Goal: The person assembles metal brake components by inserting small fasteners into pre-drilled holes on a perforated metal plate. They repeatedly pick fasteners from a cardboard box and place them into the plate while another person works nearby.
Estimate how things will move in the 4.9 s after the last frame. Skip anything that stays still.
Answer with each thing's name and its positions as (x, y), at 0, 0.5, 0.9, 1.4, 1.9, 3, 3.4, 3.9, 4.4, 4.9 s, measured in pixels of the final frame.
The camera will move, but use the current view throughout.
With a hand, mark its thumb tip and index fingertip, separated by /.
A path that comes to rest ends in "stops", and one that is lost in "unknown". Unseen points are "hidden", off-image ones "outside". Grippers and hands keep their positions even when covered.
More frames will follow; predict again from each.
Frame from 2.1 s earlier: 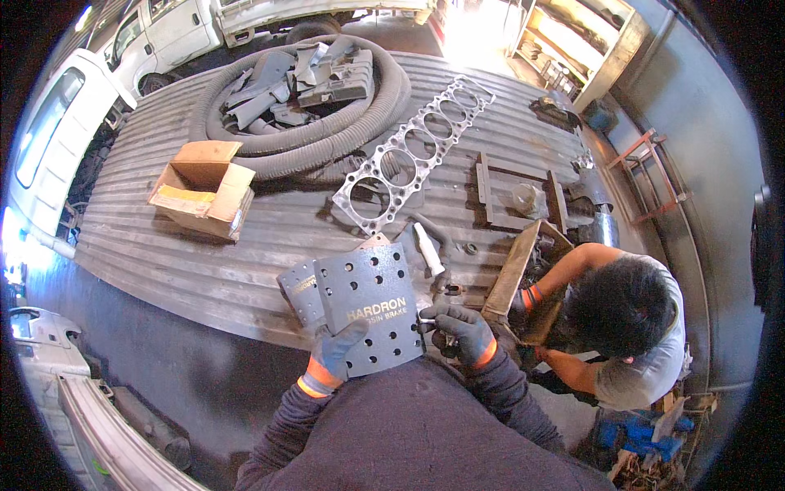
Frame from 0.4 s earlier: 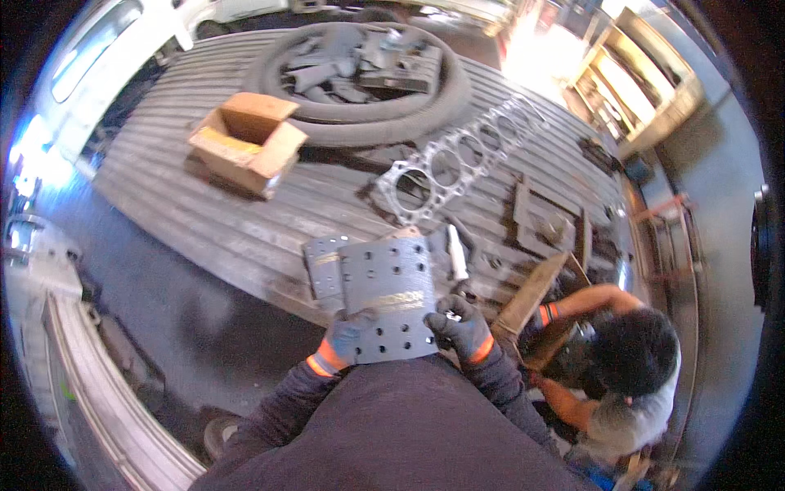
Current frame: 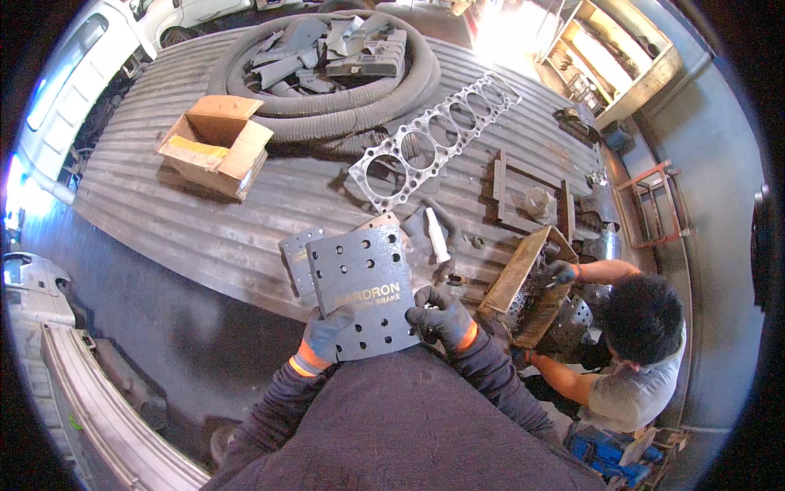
gray perforated HARDRON brake lining plate: (363, 295) (369, 291) (372, 292) (377, 295) (378, 293) (385, 293) (382, 293) (380, 292) (387, 286) (367, 286)
handful of small metal rivets: (427, 309) (440, 310) (454, 298) (454, 289) hidden (456, 268) (459, 267) (463, 265) (467, 263) (434, 248)
left hand: (348, 311)/(357, 294) (352, 308)/(360, 284) (360, 311)/(365, 285) (364, 310)/(370, 290) (368, 314)/(369, 286) (373, 310)/(379, 293) (373, 310)/(378, 291) (368, 313)/(363, 277) (375, 305)/(373, 278) (368, 304)/(363, 277)
right hand: (409, 315)/(420, 312) (447, 285)/(430, 275) (458, 270)/(442, 269) (451, 265)/(446, 261) (420, 264)/(421, 261) (455, 238)/(446, 229) (426, 252)/(428, 233) (431, 248)/(434, 229) (466, 225)/(449, 229) (422, 232)/(410, 233)

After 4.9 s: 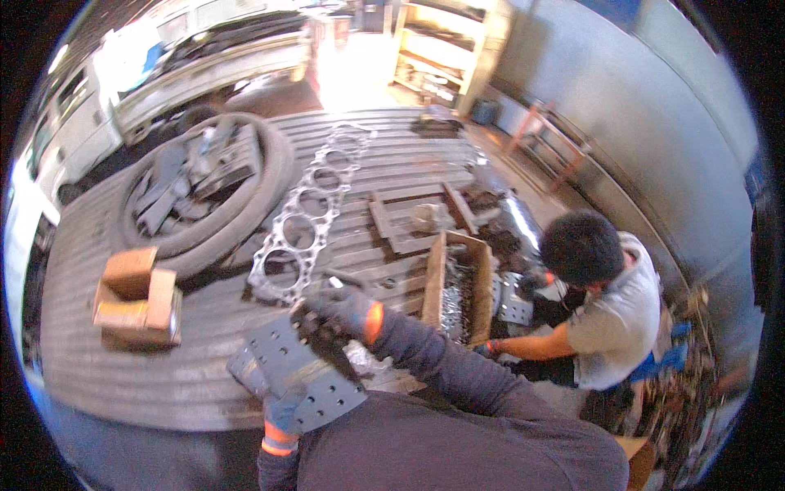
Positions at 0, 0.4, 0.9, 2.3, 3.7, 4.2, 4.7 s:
gray perforated HARDRON brake lining plate: (298, 372) (300, 372) (315, 372) (309, 371) (316, 373) (315, 368) (314, 363)
handful of small metal rivets: (326, 318) (305, 318) (323, 320) hidden (361, 366) hidden hidden
left hand: (304, 387)/(292, 366) (299, 392)/(293, 371) (313, 394)/(311, 376) (304, 395)/(303, 377) (315, 392)/(315, 376) (317, 388)/(318, 375) (319, 387)/(318, 370)
right hand: (309, 311)/(303, 315) (314, 306)/(309, 310) (326, 312)/(317, 318) (315, 326)/(333, 308) (339, 342)/(323, 342) (324, 341)/(321, 339) (323, 334)/(329, 323)

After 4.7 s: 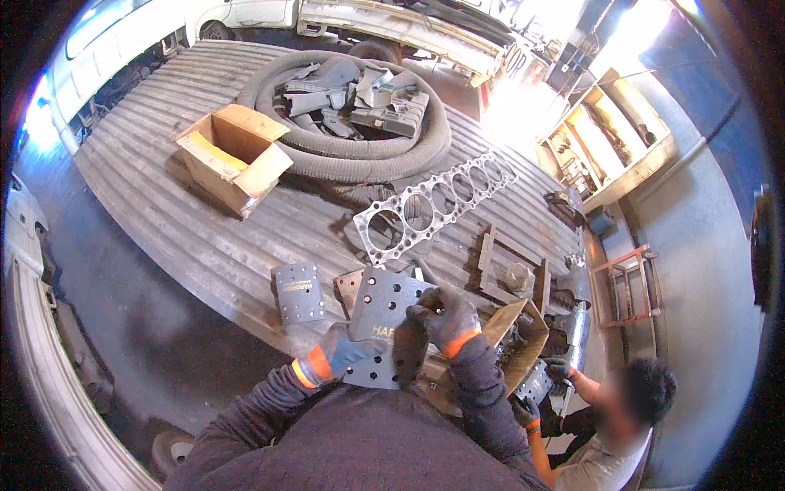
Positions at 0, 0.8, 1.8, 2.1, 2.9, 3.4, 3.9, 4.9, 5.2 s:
gray perforated HARDRON brake lining plate: (389, 329) (366, 324) (372, 328) (374, 328) (373, 328) (373, 328) (365, 322) (355, 318) (356, 320)
left hand: (381, 352)/(384, 337) (357, 337)/(364, 332) (360, 344)/(366, 334) (365, 343)/(369, 332) (364, 346)/(370, 331) (364, 345)/(370, 334) (349, 333)/(368, 313) (344, 348)/(350, 323) (343, 351)/(343, 322)
right hand: (416, 310)/(426, 305) (420, 343)/(409, 331) (413, 348)/(411, 347) (395, 355)/(397, 358) (398, 352)/(395, 353) (393, 358)/(399, 354) (398, 348)/(414, 335) (432, 348)/(415, 337) (417, 353)/(414, 350)

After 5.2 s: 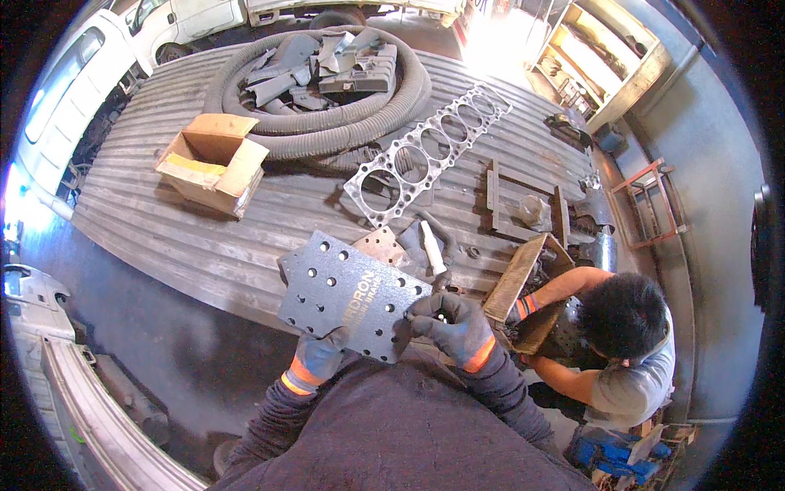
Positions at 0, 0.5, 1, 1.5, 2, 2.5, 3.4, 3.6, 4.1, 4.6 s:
gray perforated HARDRON brake lining plate: (355, 296) (356, 293) (351, 297) (354, 296) (352, 297) (318, 292) (364, 288) stops
handful of small metal rivets: (440, 319) (439, 319) (449, 326) (436, 335) (430, 339) (466, 317) hidden hidden hidden hidden
left hand: (345, 332)/(344, 300) (352, 331)/(348, 300) (336, 329)/(342, 296) (343, 327)/(345, 292) (346, 328)/(343, 294) (302, 318)/(311, 299) (364, 320)/(370, 300) (364, 321)/(370, 303) (360, 321)/(364, 303) (362, 323)/(364, 300)
right hand: (419, 322)/(416, 318) (417, 316)/(417, 313) (447, 313)/(431, 300) (432, 318)/(412, 322) (432, 318)/(407, 319) (476, 302)/(462, 298) (422, 325)/(410, 323) (420, 321)/(408, 320) (417, 322)/(411, 318) (424, 315)/(423, 314)

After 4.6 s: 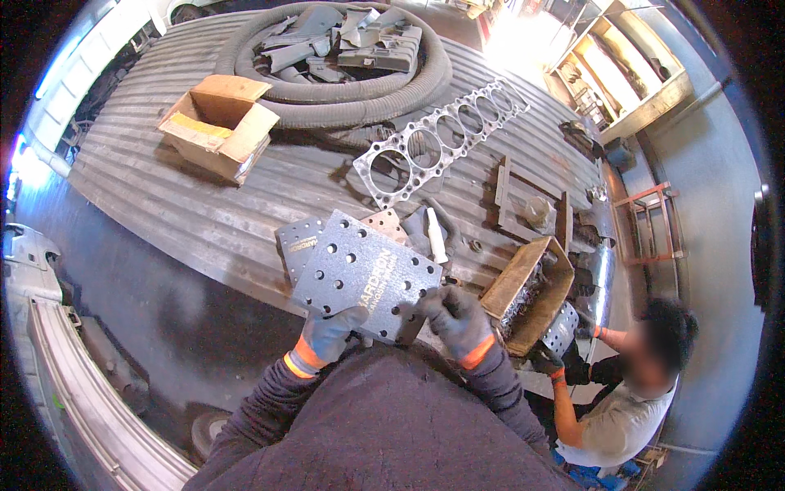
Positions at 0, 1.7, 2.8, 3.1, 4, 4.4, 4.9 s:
gray perforated HARDRON brake lining plate: (367, 277) (342, 266) (377, 259) (372, 262) (366, 264) (358, 264) (368, 267)
handful of small metal rivets: hidden (445, 336) (446, 339) hidden hidden (450, 318) hidden
left hand: (364, 309)/(367, 285) (340, 297)/(346, 280) (374, 290)/(379, 273) (372, 294)/(376, 278) (366, 296)/(371, 287) (357, 292)/(363, 281) (367, 292)/(377, 287)
right hand: (429, 306)/(428, 305) (449, 308)/(431, 302) (434, 309)/(419, 308) (422, 312)/(420, 307) (422, 308)/(433, 304) (455, 306)/(443, 295) (414, 318)/(411, 308)

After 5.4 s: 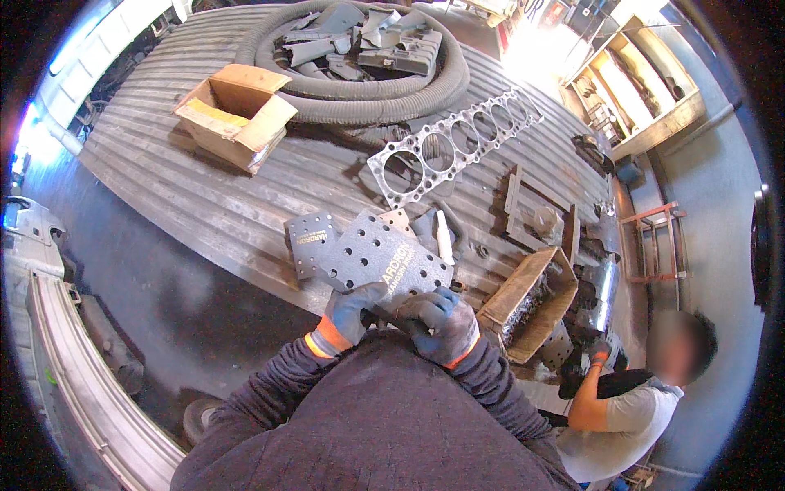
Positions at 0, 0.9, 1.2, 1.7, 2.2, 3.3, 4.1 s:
gray perforated HARDRON brake lining plate: (384, 266) (379, 273) (360, 268) (322, 301) (358, 294) (419, 304) (391, 306)
left hand: (377, 286)/(386, 272) (368, 287)/(375, 278) (335, 278)/(345, 259) (282, 278)/(293, 270) (316, 267)/(340, 262) (406, 309)/(419, 272) (379, 311)/(386, 280)
right hand: (412, 327)/(407, 312) (434, 315)/(429, 306) (484, 298)/(478, 301) (416, 318)/(423, 316) (459, 321)/(455, 322) (444, 291)/(441, 274) (490, 272)/(480, 247)

